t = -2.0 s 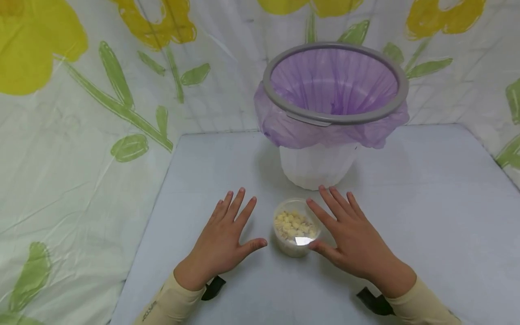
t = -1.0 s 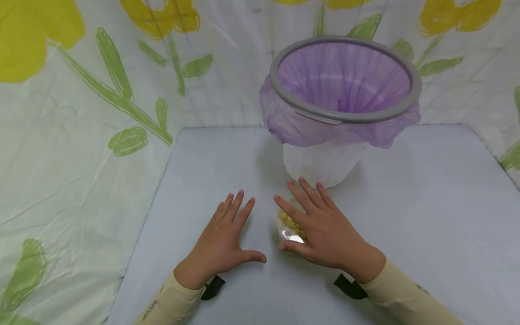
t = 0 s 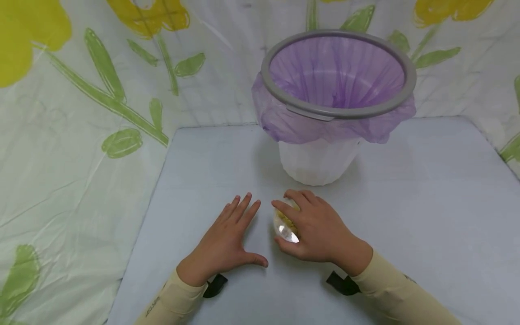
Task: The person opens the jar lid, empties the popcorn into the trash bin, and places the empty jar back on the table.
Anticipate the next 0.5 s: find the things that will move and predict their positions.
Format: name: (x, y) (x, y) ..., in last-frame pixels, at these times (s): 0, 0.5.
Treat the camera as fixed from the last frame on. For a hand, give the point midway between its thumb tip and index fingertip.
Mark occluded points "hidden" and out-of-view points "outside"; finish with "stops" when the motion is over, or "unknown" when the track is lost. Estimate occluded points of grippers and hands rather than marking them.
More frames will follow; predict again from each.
left hand: (259, 233) (276, 227)
right hand: (272, 221) (274, 209)

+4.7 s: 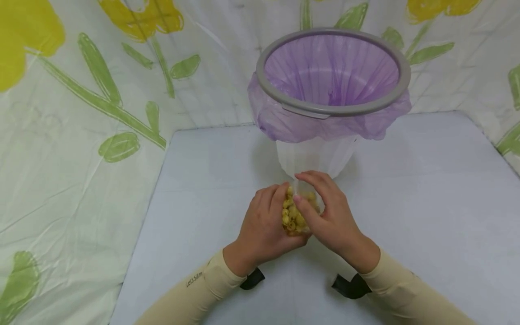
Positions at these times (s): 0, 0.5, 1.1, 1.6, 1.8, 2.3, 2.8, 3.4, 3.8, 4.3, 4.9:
clear plastic jar: (295, 213) (294, 216) (289, 237) (287, 256) (287, 257) (291, 244) (286, 214) (294, 213) (298, 217) (300, 237) (302, 260)
clear plastic jar lid: (306, 196) (308, 198) (305, 216) (304, 231) (304, 232) (310, 226) (301, 198) (304, 192) (307, 196) (312, 210) (319, 229)
yellow popcorn: (294, 216) (294, 218) (288, 240) (285, 261) (285, 261) (288, 247) (284, 218) (294, 217) (296, 221) (298, 239) (300, 264)
left hand: (296, 209) (301, 212) (298, 222) (291, 242) (291, 241) (297, 230) (293, 214) (295, 208) (305, 216) (304, 221) (305, 237)
right hand: (291, 188) (293, 193) (285, 211) (286, 233) (286, 233) (291, 224) (292, 189) (287, 183) (287, 190) (290, 208) (299, 230)

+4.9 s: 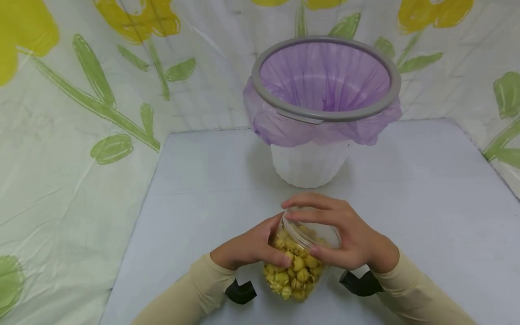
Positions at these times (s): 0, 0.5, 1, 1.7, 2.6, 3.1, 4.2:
clear plastic jar: (295, 263) (297, 268) (286, 243) (277, 234) (279, 235) (277, 236) (275, 240)
clear plastic jar lid: (312, 232) (315, 231) (323, 221) (367, 204) (413, 210) (411, 214) hidden
yellow popcorn: (293, 267) (294, 274) (285, 248) (276, 237) (277, 240) stops
left hand: (298, 240) (294, 242) (284, 225) (272, 217) (275, 223) (273, 223) (270, 225)
right hand: (293, 233) (298, 236) (307, 223) (344, 198) (396, 200) (392, 210) (397, 170)

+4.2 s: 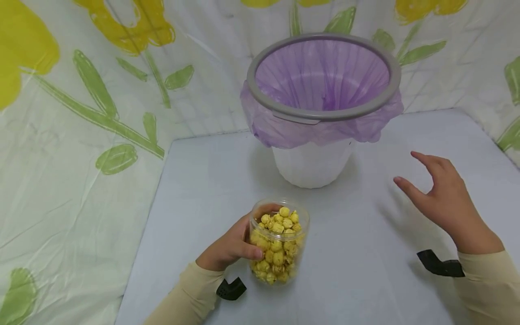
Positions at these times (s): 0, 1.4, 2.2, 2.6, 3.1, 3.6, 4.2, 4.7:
clear plastic jar: (277, 243) (261, 230) (223, 176) (208, 136) (213, 97) (229, 69) (241, 55) (241, 56)
yellow popcorn: (276, 246) (261, 232) (225, 179) (210, 143) (210, 101) (228, 78) (247, 67) (249, 66)
left hand: (272, 228) (253, 214) (216, 158) (202, 123) (213, 95) (232, 67) (251, 53) (256, 48)
right hand: (402, 166) (360, 110) stops

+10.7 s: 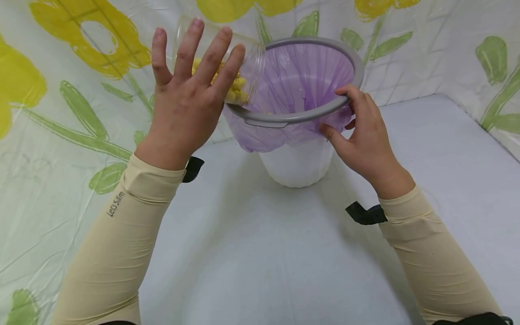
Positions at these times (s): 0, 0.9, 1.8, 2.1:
clear plastic jar: (219, 61) (227, 60) (240, 63) (227, 58)
yellow popcorn: (233, 88) (253, 96) hidden hidden
left hand: (225, 57) (229, 58) (239, 55) (227, 52)

